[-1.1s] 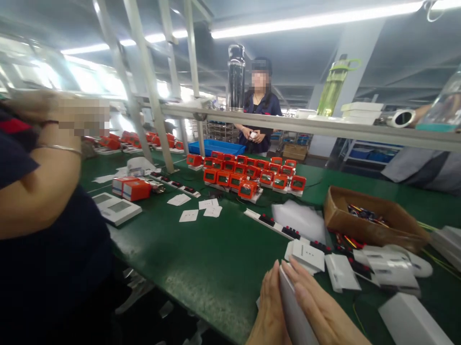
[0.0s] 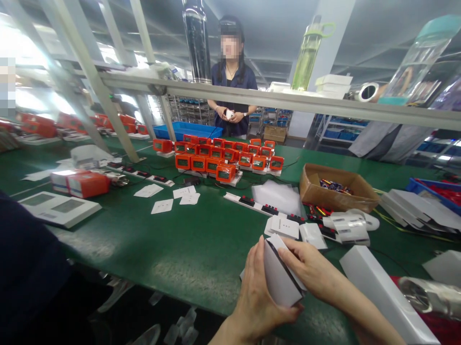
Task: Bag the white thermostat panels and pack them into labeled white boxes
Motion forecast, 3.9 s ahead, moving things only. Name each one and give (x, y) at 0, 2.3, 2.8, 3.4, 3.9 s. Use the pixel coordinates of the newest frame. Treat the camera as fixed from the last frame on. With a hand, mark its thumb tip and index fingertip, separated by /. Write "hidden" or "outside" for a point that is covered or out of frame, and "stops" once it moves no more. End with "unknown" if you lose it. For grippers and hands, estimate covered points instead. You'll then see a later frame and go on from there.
white cardboard box: (281, 273) (279, 274) (280, 271) (277, 268) (295, 291)
left hand: (290, 305)/(261, 242) (291, 312)/(275, 247) (283, 298)/(277, 248) (272, 282)/(274, 249) (290, 304)/(303, 277)
right hand: (276, 246)/(273, 260) (296, 279)/(283, 264) (290, 284)/(287, 258) (290, 287)/(286, 259) (305, 318)/(306, 266)

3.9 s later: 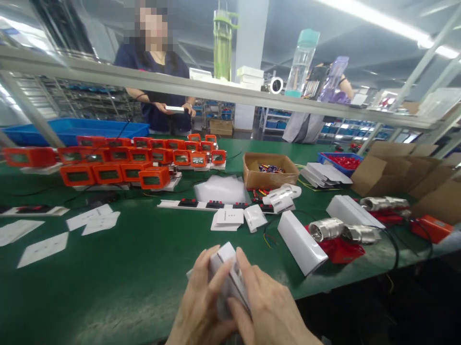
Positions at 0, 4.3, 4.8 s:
white cardboard box: (229, 278) hidden (292, 245)
left hand: (228, 292)/(231, 263) outside (289, 266)/(291, 276)

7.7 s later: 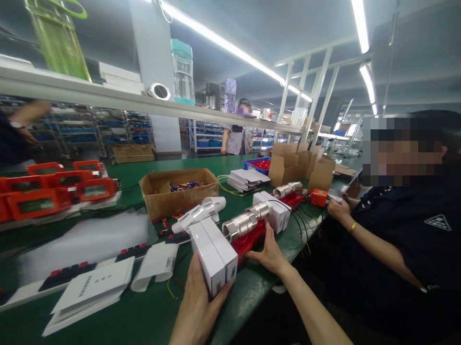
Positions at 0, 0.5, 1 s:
right hand: (248, 253)/(266, 219) (252, 257)/(272, 222) (275, 265)/(274, 246)

